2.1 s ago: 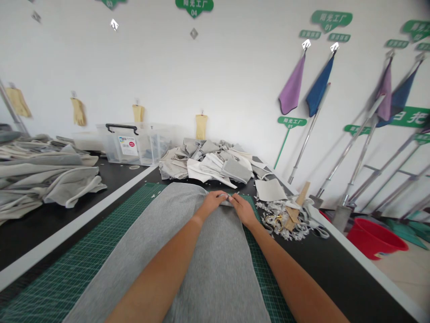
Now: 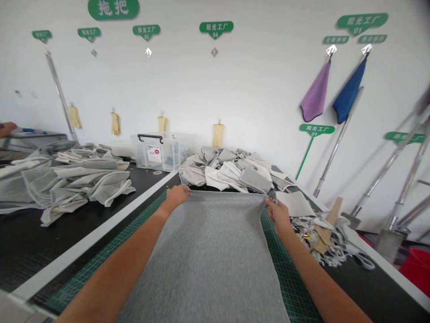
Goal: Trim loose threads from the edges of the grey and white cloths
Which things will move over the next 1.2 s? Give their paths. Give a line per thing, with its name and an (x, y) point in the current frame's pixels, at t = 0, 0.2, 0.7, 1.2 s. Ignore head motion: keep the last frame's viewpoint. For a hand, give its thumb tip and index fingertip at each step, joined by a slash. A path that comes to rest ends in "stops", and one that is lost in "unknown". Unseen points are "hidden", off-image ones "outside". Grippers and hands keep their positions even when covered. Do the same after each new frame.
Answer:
grey cloth: (208, 258) (210, 254) (212, 258) (218, 263)
blue thread snips: (273, 197) (275, 193) (258, 187) (250, 194)
left hand: (190, 193)/(190, 193) (186, 186)/(186, 185) (217, 188)/(217, 189) (233, 203)/(234, 197)
right hand: (265, 198)/(268, 201) (267, 195)/(270, 198) (250, 189)/(249, 186) (241, 193)/(244, 202)

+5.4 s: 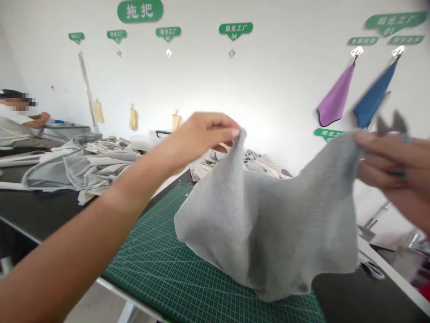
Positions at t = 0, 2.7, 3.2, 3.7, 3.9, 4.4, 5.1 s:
grey cloth: (265, 224) (112, 174) (114, 173) (116, 172) (116, 169) (118, 175) (121, 184)
blue thread snips: (396, 139) (242, 195) (235, 206) (237, 209) stops
left hand: (237, 134)/(241, 137) (136, 184)/(136, 183) unknown
right hand: (347, 145)/(369, 166) (239, 195)/(236, 203) (229, 206)/(229, 216) (232, 209)/(231, 220) stops

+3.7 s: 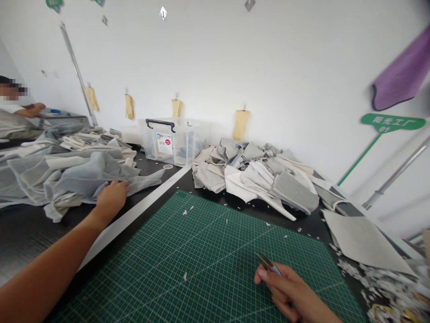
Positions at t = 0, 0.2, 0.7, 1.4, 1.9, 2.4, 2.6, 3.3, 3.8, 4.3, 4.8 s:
grey cloth: (91, 177) (93, 173) (95, 181) (98, 193) (87, 189) (89, 192) stops
white cloth: hidden hidden hidden hidden hidden hidden hidden (213, 156) (235, 269) outside outside
blue thread snips: (269, 264) (272, 268) (271, 265) (269, 265) (274, 267) (269, 263) (269, 264) (271, 266) (287, 268) outside outside
left hand: (130, 189)/(126, 189) (121, 183)/(117, 181) unknown
right hand: (260, 267)/(256, 282) (263, 270)/(258, 285) (261, 267)/(258, 284) (261, 268)/(257, 283) (265, 269)/(261, 284) (261, 265)/(258, 280) (260, 264)/(257, 281) (264, 270)/(258, 284) (286, 271)/(273, 271) outside outside

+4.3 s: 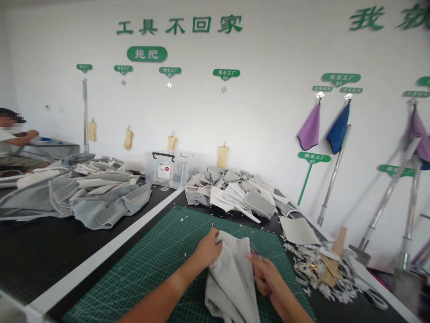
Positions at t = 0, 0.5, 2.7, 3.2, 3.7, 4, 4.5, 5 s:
white cloth: (232, 278) (235, 283) hidden (228, 266) (224, 281) (218, 282) (215, 280) (215, 283)
blue thread snips: (255, 253) (258, 251) hidden (346, 215) (288, 245) (260, 229) (209, 236) (213, 237)
left hand: (223, 241)/(223, 236) (224, 254)/(220, 256) unknown

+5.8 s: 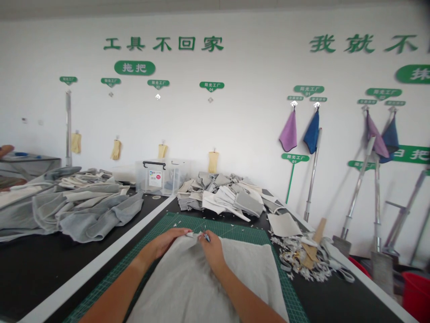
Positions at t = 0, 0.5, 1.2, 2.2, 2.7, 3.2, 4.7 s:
white cloth: (207, 283) (205, 287) (203, 296) (199, 309) (201, 302) (200, 305) (199, 309)
left hand: (188, 230)/(192, 234) (193, 233)/(194, 235) (194, 232)/(194, 239) (196, 234)/(196, 239) stops

